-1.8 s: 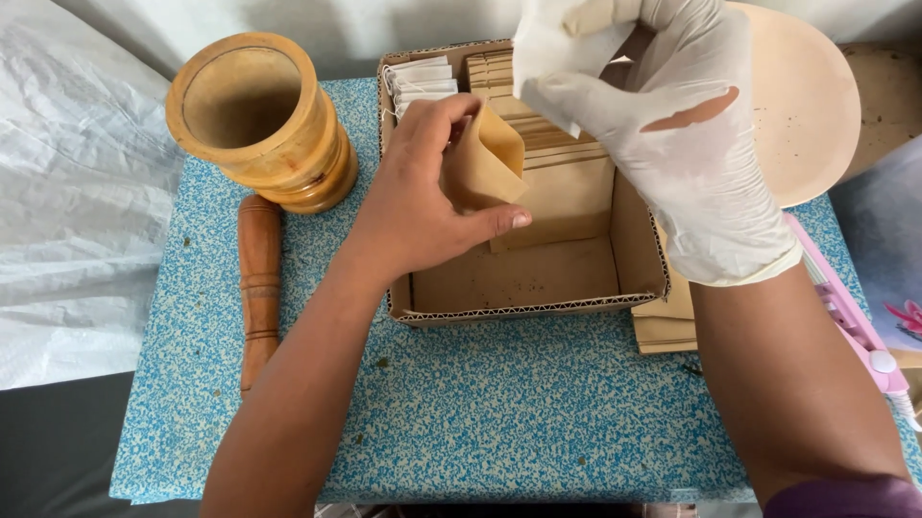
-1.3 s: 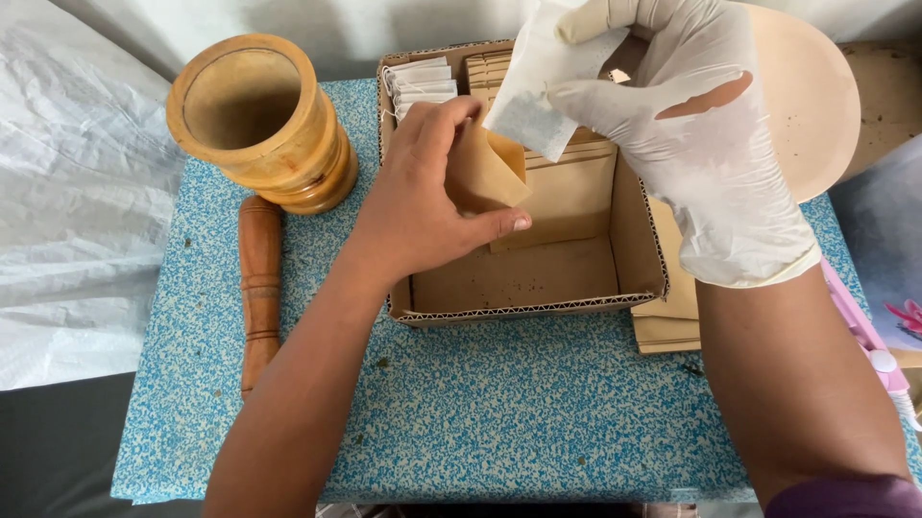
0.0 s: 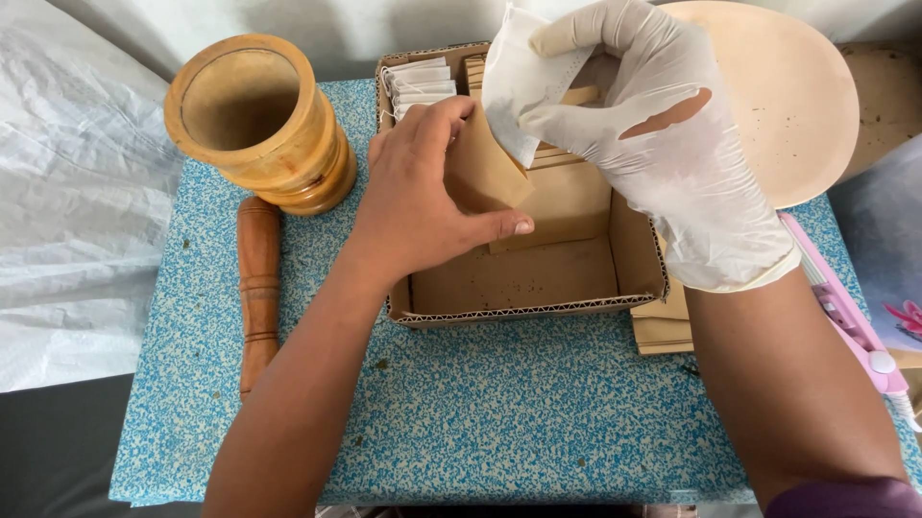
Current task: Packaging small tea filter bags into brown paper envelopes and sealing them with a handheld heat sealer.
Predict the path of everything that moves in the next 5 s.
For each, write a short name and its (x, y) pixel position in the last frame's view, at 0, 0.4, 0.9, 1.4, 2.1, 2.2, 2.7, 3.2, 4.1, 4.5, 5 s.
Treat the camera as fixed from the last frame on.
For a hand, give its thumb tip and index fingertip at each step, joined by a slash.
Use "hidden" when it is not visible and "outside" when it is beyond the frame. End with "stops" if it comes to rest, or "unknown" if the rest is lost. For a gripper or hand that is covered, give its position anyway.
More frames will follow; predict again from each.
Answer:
white tea filter bag: (524, 83) (522, 82) (512, 86) (518, 88) (508, 110) (508, 111) (511, 116) (510, 121) (497, 131) hidden hidden
right hand: (539, 116)/(547, 47) (542, 118)/(543, 47) (514, 139)/(526, 75) (527, 134)/(536, 78) (531, 97)/(506, 94) (525, 94)/(504, 91) (541, 100)/(504, 84) (539, 98)/(514, 83) (518, 131)/(509, 81) (517, 136)/(501, 66) (503, 162)/(489, 50)

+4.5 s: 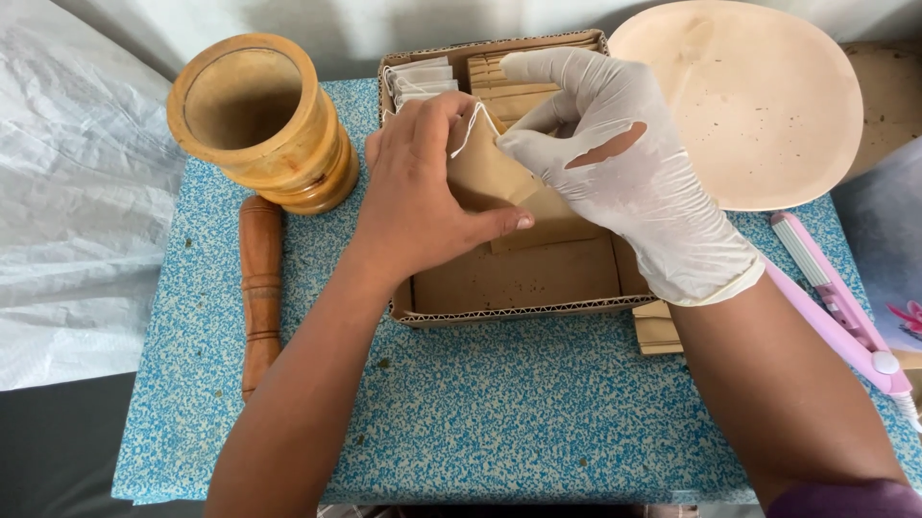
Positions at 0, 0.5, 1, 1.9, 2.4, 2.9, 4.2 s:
brown paper envelope: (484, 165) (483, 162) (480, 149) (484, 147) (487, 130) (499, 113) (497, 112)
left hand: (527, 222)/(472, 113) (529, 220)/(474, 104) (517, 208)/(461, 97) (518, 211)/(462, 96) (504, 205)/(464, 76) (502, 200)/(450, 70) (502, 189)/(446, 77)
right hand: (519, 135)/(503, 65) (505, 161)/(491, 50) (504, 156)/(503, 19) (505, 158)/(500, 48) (507, 132)/(507, 31) (528, 102)/(546, 18) (493, 142)/outside

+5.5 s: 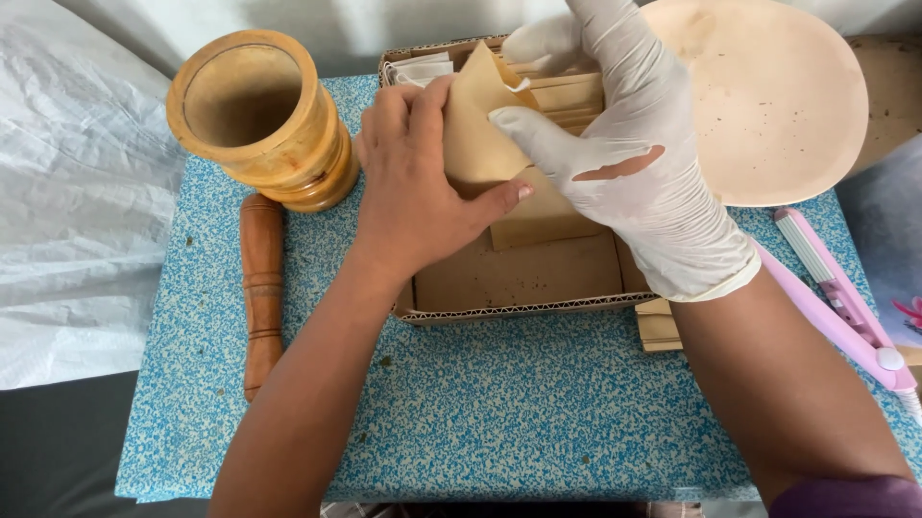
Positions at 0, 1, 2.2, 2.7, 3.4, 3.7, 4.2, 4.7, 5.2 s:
brown paper envelope: (486, 122) (479, 137) (466, 122) (469, 112) (482, 132) (519, 172) (536, 176) (539, 180) (566, 182)
left hand: (530, 188)/(452, 89) (532, 195)/(454, 95) (518, 177)/(435, 97) (510, 161)/(420, 90) (484, 143)/(433, 106) (515, 216)/(484, 153) (493, 202)/(469, 193) (503, 209)/(467, 185) (524, 199)/(483, 132)
right hand: (507, 109)/outside (517, 108)/(501, 23) (485, 133)/(497, 25) (498, 105)/(500, 51) (511, 109)/(506, 55) (569, 150)/(542, 130) (593, 163)/(577, 170) (566, 154)/(539, 134) (562, 151)/(539, 93)

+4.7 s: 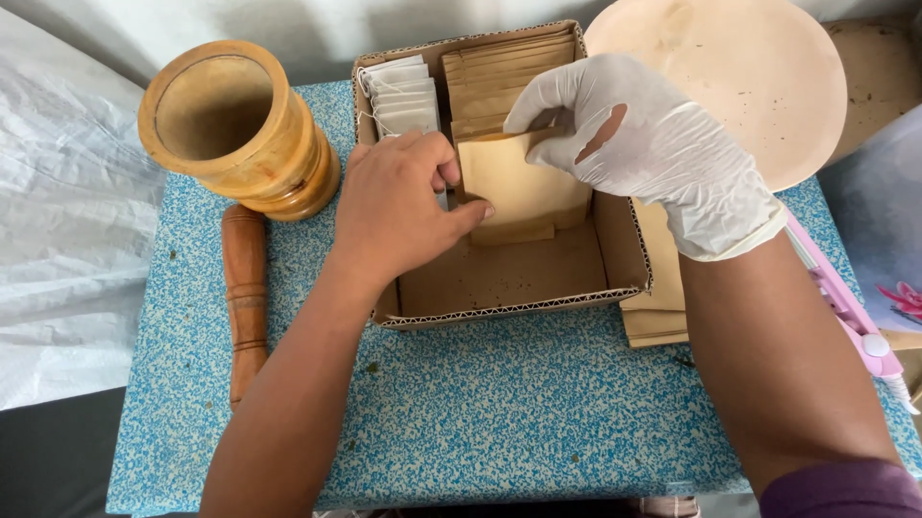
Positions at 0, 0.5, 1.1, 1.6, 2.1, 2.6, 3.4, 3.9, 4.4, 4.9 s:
brown paper envelope: (519, 180) (543, 181) (543, 181) (543, 181) (543, 181) (543, 181) (505, 175) (470, 177) (470, 171) (479, 175)
pink handheld heat sealer: (840, 295) (840, 295) (840, 295) (840, 295) outside (876, 99) (549, 77) (509, 90) (494, 109) (495, 113)
left hand: (485, 210)/(447, 188) (501, 200)/(458, 134) (656, 236)/(623, 60) (788, 327)/(856, 197) (768, 268)/(818, 221) (678, 166)/(726, 76) (465, 146)/(458, 142) (446, 120)/(395, 114) (449, 119)/(387, 118) (469, 153)/(405, 112)
right hand: (543, 153)/(515, 134) (538, 150)/(513, 93) (647, 175)/(626, 101) (851, 276)/(869, 236) (808, 291)/(824, 243) (728, 165)/(755, 107) (541, 125)/(522, 46) (517, 124)/(514, 53) (511, 129)/(508, 114) (507, 130)/(495, 95)

